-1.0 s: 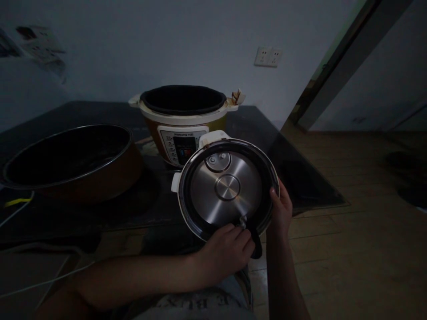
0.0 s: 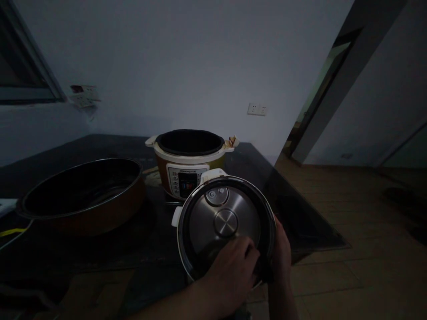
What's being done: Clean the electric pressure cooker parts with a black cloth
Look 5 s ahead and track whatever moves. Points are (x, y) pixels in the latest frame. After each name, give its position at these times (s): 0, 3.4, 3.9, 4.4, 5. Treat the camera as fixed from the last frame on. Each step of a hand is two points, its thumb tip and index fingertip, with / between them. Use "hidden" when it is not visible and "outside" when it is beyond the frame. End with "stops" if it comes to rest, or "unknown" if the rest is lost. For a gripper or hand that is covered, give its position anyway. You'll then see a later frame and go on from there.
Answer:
pressure cooker lid: (225, 228) hidden (219, 261) (208, 260) (202, 286)
black cloth: (263, 268) (158, 294) (156, 279) (150, 274) (158, 256)
left hand: (255, 272)/(260, 259) (161, 287)/(173, 281) (149, 242)/(172, 232) (156, 231)/(166, 237) (140, 233)/(170, 225)

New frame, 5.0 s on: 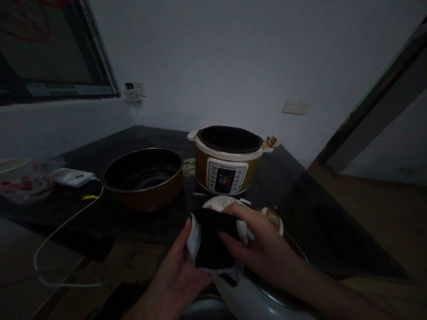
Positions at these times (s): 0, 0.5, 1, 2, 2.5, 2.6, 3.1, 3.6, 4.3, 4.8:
pressure cooker lid: (257, 280) (251, 262) (243, 248) (241, 198) (239, 200) (239, 199) (238, 201) (239, 198) (238, 191) (239, 188)
black cloth: (215, 242) (288, 256) (282, 240) (271, 214) (374, 197) (353, 165) (249, 159) (242, 153) (270, 161) (276, 162)
left hand: (199, 219)/(216, 216) (214, 243)/(201, 222) (216, 233)/(205, 219) (206, 185)/(202, 176) (205, 185)/(201, 178) (205, 185)/(201, 177) (205, 185)/(203, 180) (205, 186)/(204, 182) (208, 187)/(205, 182) (210, 190)/(209, 184)
right hand: (224, 233)/(224, 230) (278, 234)/(270, 212) (271, 239)/(271, 226) (253, 206)/(258, 189) (370, 193)/(391, 184) (340, 173)/(359, 156) (249, 178)/(239, 159) (237, 167)/(226, 151) (269, 181)/(263, 163) (275, 166)/(274, 154)

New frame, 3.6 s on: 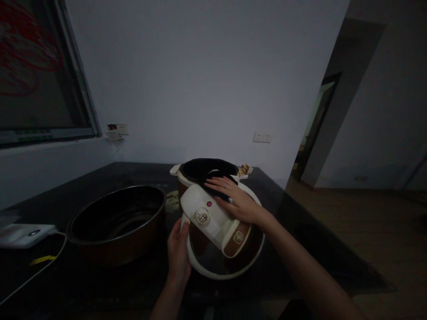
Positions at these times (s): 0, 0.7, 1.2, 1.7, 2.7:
pressure cooker lid: (222, 228) (220, 220) (221, 218) stops
black cloth: (218, 185) (242, 189) (249, 188) (260, 199) (254, 241)
right hand: (215, 198)/(204, 185) (244, 207)/(238, 191) (249, 192)/(247, 180) (257, 202)/(255, 191) (243, 245)/(257, 232)

